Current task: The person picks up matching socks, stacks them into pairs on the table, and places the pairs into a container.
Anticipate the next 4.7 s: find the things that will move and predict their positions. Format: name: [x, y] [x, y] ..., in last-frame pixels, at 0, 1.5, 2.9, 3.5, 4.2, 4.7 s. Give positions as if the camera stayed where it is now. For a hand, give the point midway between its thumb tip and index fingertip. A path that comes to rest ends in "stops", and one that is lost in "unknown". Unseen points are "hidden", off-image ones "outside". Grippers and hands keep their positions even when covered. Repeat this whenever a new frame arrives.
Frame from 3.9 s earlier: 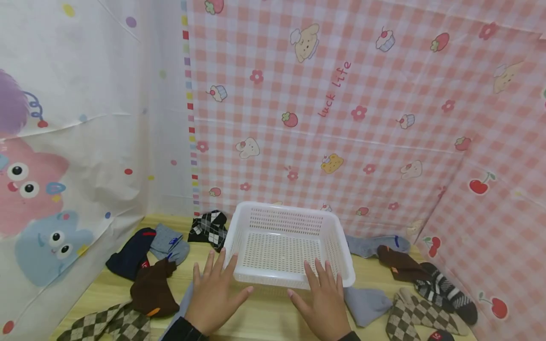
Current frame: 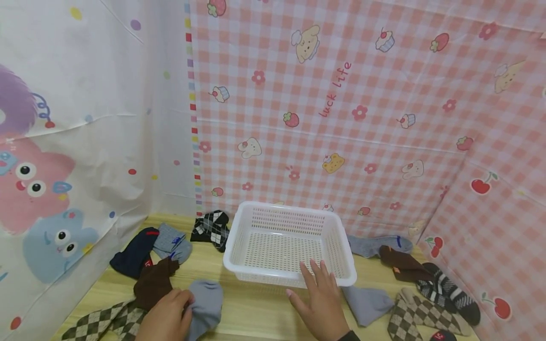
plain gray sock: [204, 308] [233, 304] [261, 315] stops
left hand: [195, 304] [231, 285] [259, 290] [253, 293] [247, 299] [237, 300]
right hand: [292, 272] [278, 276] [270, 295] [272, 295] [274, 294] [276, 292]

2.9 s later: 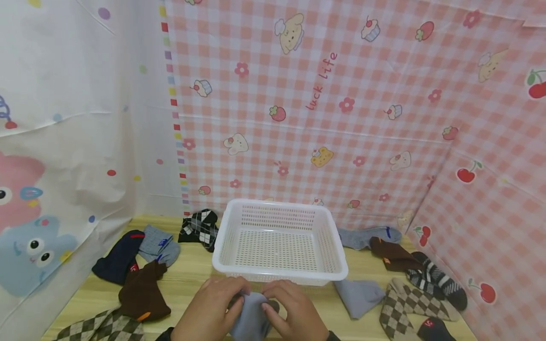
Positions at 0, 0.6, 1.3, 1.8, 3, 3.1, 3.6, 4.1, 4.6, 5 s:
plain gray sock: [251, 317] [252, 316] [251, 315] [252, 313] [242, 302] [240, 301] [234, 298] [229, 297] [228, 296] [233, 296]
left hand: [249, 291] [243, 294] [237, 300] [227, 302] [219, 275] [221, 272] [226, 266] [221, 260] [213, 258] [211, 260]
right hand: [261, 295] [263, 294] [265, 294] [267, 292] [267, 292] [266, 293] [259, 299] [258, 303] [266, 296] [278, 290]

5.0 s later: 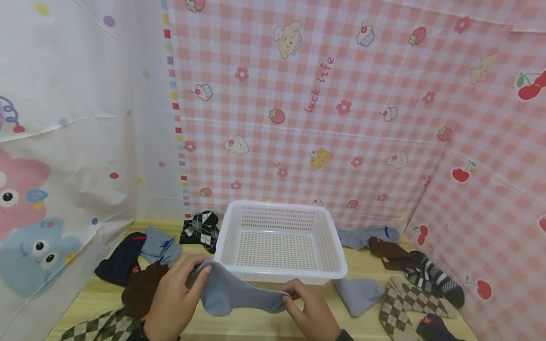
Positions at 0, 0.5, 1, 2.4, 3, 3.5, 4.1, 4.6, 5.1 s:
plain gray sock: [235, 294] [248, 311] [260, 324] [264, 324] [266, 322] [266, 322] [268, 321] [272, 321] [273, 321]
left hand: [214, 258] [224, 271] [234, 292] [244, 309] [251, 322] [249, 322] [250, 319] [249, 313] [249, 314]
right hand: [279, 288] [291, 295] [297, 305] [287, 315] [283, 325] [288, 321] [288, 320] [302, 308] [325, 291]

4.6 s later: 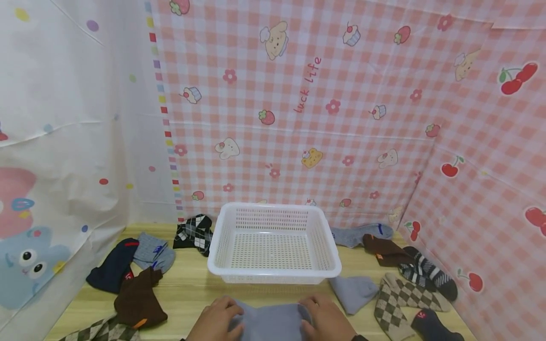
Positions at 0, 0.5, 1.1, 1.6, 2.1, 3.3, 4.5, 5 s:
plain gray sock: [353, 293] [353, 293] [353, 287] [352, 287] [346, 285] [346, 296] [285, 314] [269, 323]
left hand: [244, 315] [244, 317] [244, 318] [244, 317] [244, 317] [246, 316] [271, 322] outside
right hand: [297, 308] [320, 290] [335, 284] [339, 291] [345, 283] [350, 279] [304, 295] [288, 310]

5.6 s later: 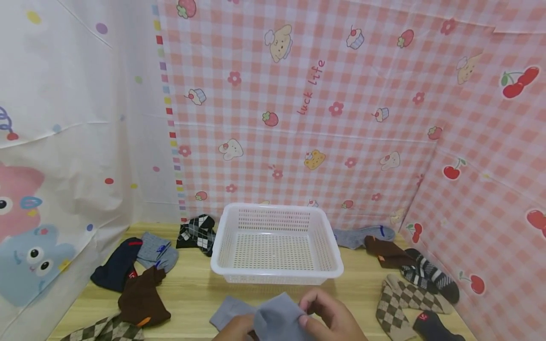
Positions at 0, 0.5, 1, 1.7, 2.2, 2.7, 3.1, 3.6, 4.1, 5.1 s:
plain gray sock: [280, 319] [285, 319] [271, 326] [258, 335] [257, 338] [256, 335] [258, 334] stops
left hand: [269, 333] [262, 321] [251, 313] [243, 319] [240, 333] [243, 319] [246, 324] [254, 318] [256, 324] [256, 312]
right hand: [297, 305] [302, 304] [300, 317] [289, 340] [283, 340] [273, 340] [271, 335] [267, 327] [266, 330] [269, 338]

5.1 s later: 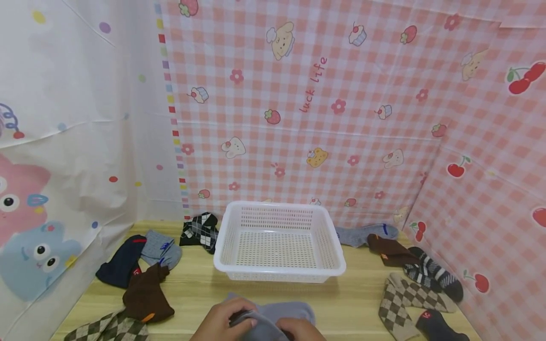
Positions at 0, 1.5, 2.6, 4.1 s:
plain gray sock: [260, 328] [252, 320] [265, 315] [268, 319]
left hand: [258, 309] [234, 283] [233, 286] [258, 310]
right hand: [272, 335] [293, 325] [297, 298] [261, 317]

